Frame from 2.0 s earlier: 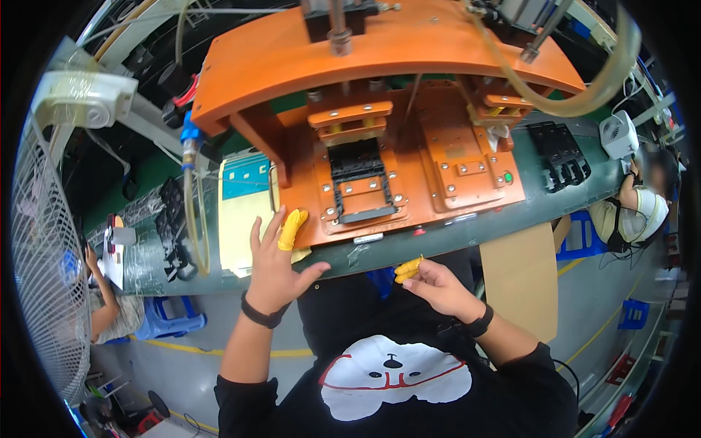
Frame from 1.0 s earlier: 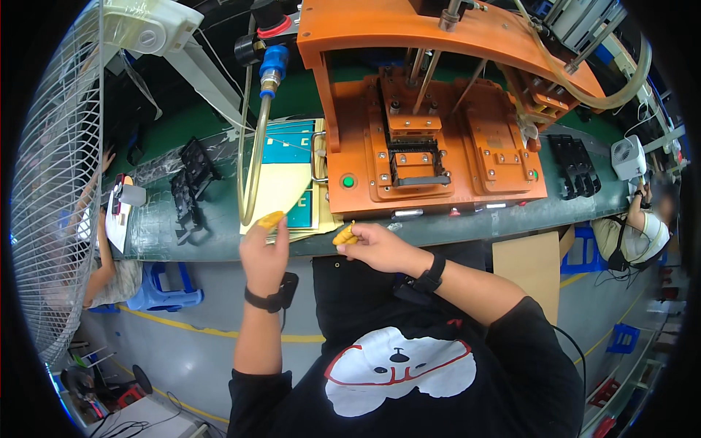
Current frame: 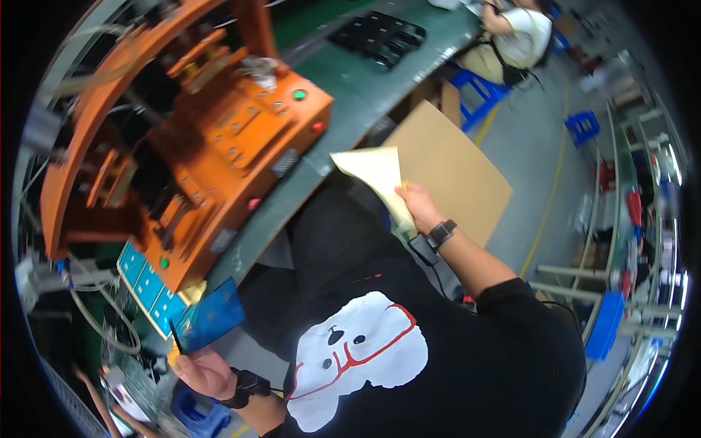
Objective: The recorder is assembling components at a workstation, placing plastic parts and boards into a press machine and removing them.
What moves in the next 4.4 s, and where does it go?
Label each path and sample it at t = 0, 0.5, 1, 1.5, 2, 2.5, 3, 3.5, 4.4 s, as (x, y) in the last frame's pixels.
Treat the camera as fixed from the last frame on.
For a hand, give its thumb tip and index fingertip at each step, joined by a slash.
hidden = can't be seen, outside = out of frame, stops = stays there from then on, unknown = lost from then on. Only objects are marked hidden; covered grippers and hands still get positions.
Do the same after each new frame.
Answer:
black plastic frame: (160, 192) (160, 192) (163, 192) (356, 88) (306, 53) (321, 12) hidden hidden hidden
yellow backing sheet: (378, 178) (411, 235) hidden hidden hidden hidden hidden hidden hidden
blue adhesive film: (210, 315) (262, 285) (255, 286) (180, 207) (181, 196) (170, 209) (169, 181) (169, 181) hidden
black plastic frame: hidden hidden hidden hidden hidden hidden (337, 29) (276, 185) (148, 200)
left hand: (178, 361)/(178, 343) (230, 304)/(227, 294) (243, 296)/(244, 285) (148, 197)/(144, 183) (147, 202)/(141, 193) (148, 169)/(143, 163) (150, 238)/(137, 224) (185, 298)/(167, 293) (173, 301)/(164, 300)
right hand: (394, 186)/(388, 192) (432, 242)/(431, 244) (207, 238)/(184, 214) (433, 79)/(416, 74) (307, 47)/(304, 56) (321, 19)/(324, 11) (343, 15)/(344, 25) (416, 252)/(390, 184) (189, 241)/(165, 198)

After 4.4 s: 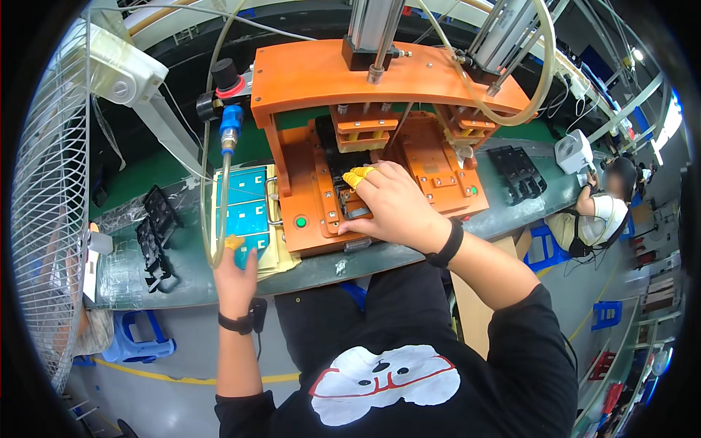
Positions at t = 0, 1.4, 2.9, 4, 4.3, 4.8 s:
black plastic frame: (348, 170) (358, 190) (462, 142) hidden hidden hidden
blue adhesive film: (251, 247) (210, 293) (319, 178) (350, 168) (350, 168) hidden
black plastic frame: hidden hidden hidden (503, 251) (391, 243) (344, 191)
left hand: (251, 251)/(242, 243) (187, 303)/(186, 288) (281, 160)/(278, 147) (394, 319)/(391, 280) (398, 318)/(412, 275) (340, 224)/(348, 180)
right hand: (347, 226)/(356, 181) (342, 288)/(334, 267) (470, 137)/(463, 140) (529, 288)/(494, 262) (442, 289)/(390, 272) (399, 270)/(387, 268)

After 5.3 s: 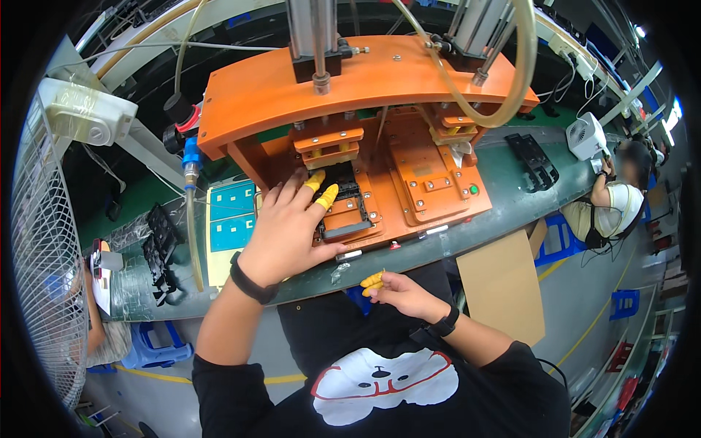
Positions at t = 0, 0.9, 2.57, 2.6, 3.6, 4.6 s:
black plastic frame: (342, 203) (355, 204) (517, 186) (517, 180) hidden hidden
blue adhesive film: (231, 233) (234, 231) (330, 192) (328, 187) (337, 180) (323, 182)
yellow backing sheet: (228, 250) (228, 250) hidden hidden hidden (233, 236)
left hand: (334, 244)/(331, 190) (267, 249)/(252, 235) (299, 165)/(300, 149) (293, 164)/(294, 147) (285, 171)/(281, 154) (256, 276)/(250, 269)
right hand: (371, 293)/(363, 287) (290, 308)/(282, 289) (557, 223)/(551, 215) (553, 217)/(547, 211) (474, 119)/(471, 113) (405, 286)/(392, 276)

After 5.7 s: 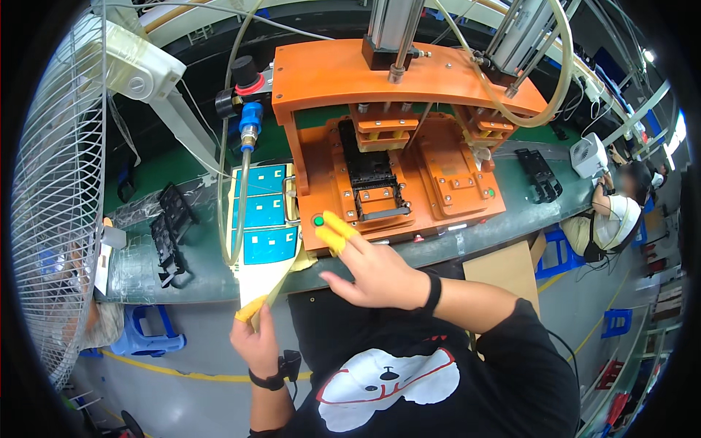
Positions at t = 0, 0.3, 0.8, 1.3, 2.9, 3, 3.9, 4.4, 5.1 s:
black plastic frame: (372, 177) (372, 177) (372, 177) (372, 177) (420, 174) (439, 179) hidden hidden hidden
yellow backing sheet: (266, 274) (264, 280) (276, 291) (334, 321) hidden hidden hidden hidden hidden
blue adhesive film: (269, 245) (268, 250) (271, 260) (315, 278) (341, 261) (340, 252) (310, 198) (325, 184) (342, 168)
left hand: (263, 308)/(259, 301) (258, 318)/(254, 310) (291, 334)/(285, 327) (311, 304)/(307, 292) (318, 238)/(323, 226) (314, 222)/(320, 210) (288, 150)/(291, 133) (283, 160)/(287, 143) (330, 148)/(330, 132)
right hand: (328, 277)/(321, 238) (318, 279)/(317, 236) (307, 286)/(305, 283) (341, 319)/(336, 312) (431, 227)/(435, 217) (454, 233)/(455, 220) (466, 112)/(463, 110) (468, 117)/(464, 113) (559, 222)/(558, 210)

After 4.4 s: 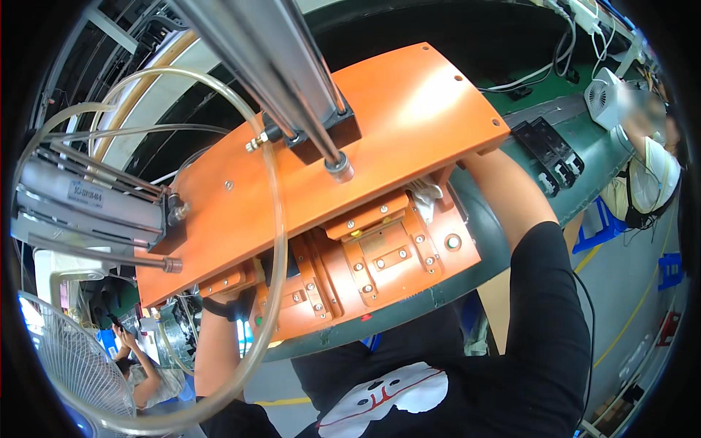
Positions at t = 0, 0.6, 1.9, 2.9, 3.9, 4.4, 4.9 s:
blue adhesive film: (283, 258) (294, 239) hidden hidden hidden (515, 146) hidden
black plastic frame: hidden (544, 215) (297, 264) (312, 276) (285, 293) (527, 158) hidden
blue adhesive film: hidden hidden (245, 325) hidden (289, 353) (278, 270) (280, 265)
left hand: (241, 244)/(236, 230) (269, 228)/(264, 210) (270, 333)/(261, 327) (174, 340)/(171, 333) (256, 341)/(258, 325) (244, 254)/(245, 243) (246, 257)/(240, 243)
right hand: (426, 118)/(422, 112) (570, 254)/(569, 234) (310, 324)/(289, 291) (280, 371)/(272, 357) (332, 344)/(332, 339) (551, 193)/(541, 190) (426, 115)/(430, 113)

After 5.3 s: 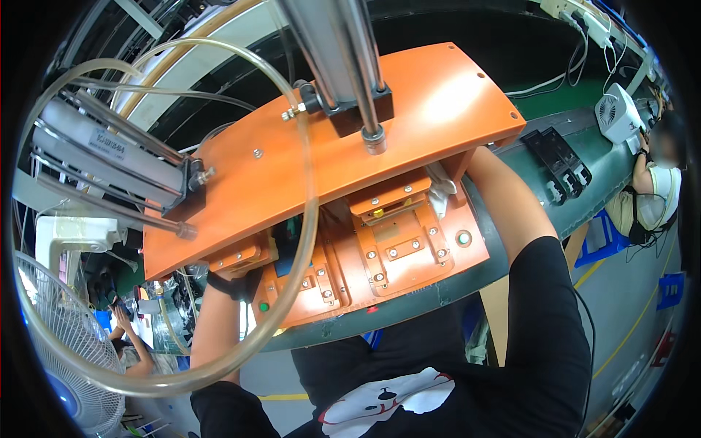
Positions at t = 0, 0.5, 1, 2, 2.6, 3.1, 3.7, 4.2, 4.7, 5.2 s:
blue adhesive film: (285, 254) (287, 249) (287, 249) hidden hidden hidden hidden (520, 164) hidden hidden
black plastic frame: hidden (506, 161) (298, 343) (270, 295) (270, 295) (270, 295) (279, 293) (533, 180) hidden hidden
blue adhesive film: (231, 292) (231, 292) (231, 292) (241, 314) (228, 301) (196, 345) (299, 349) (289, 246) (290, 238) (283, 233)
left hand: (274, 216)/(274, 204) (265, 276)/(257, 257) (266, 323)/(261, 316) (269, 326)/(255, 312) (211, 289)/(209, 287) (191, 349)/(189, 341) (274, 339)/(270, 320) (258, 223)/(256, 206) (257, 213)/(249, 194) (257, 271)/(249, 255)
right hand: (449, 111)/(449, 108) (526, 175)/(526, 169) (369, 380)/(352, 379) (290, 362)/(265, 342) (278, 358)/(268, 339) (283, 374)/(269, 359) (319, 316)/(311, 310) (567, 215)/(557, 208) (481, 131)/(490, 125) (545, 196)/(552, 195)

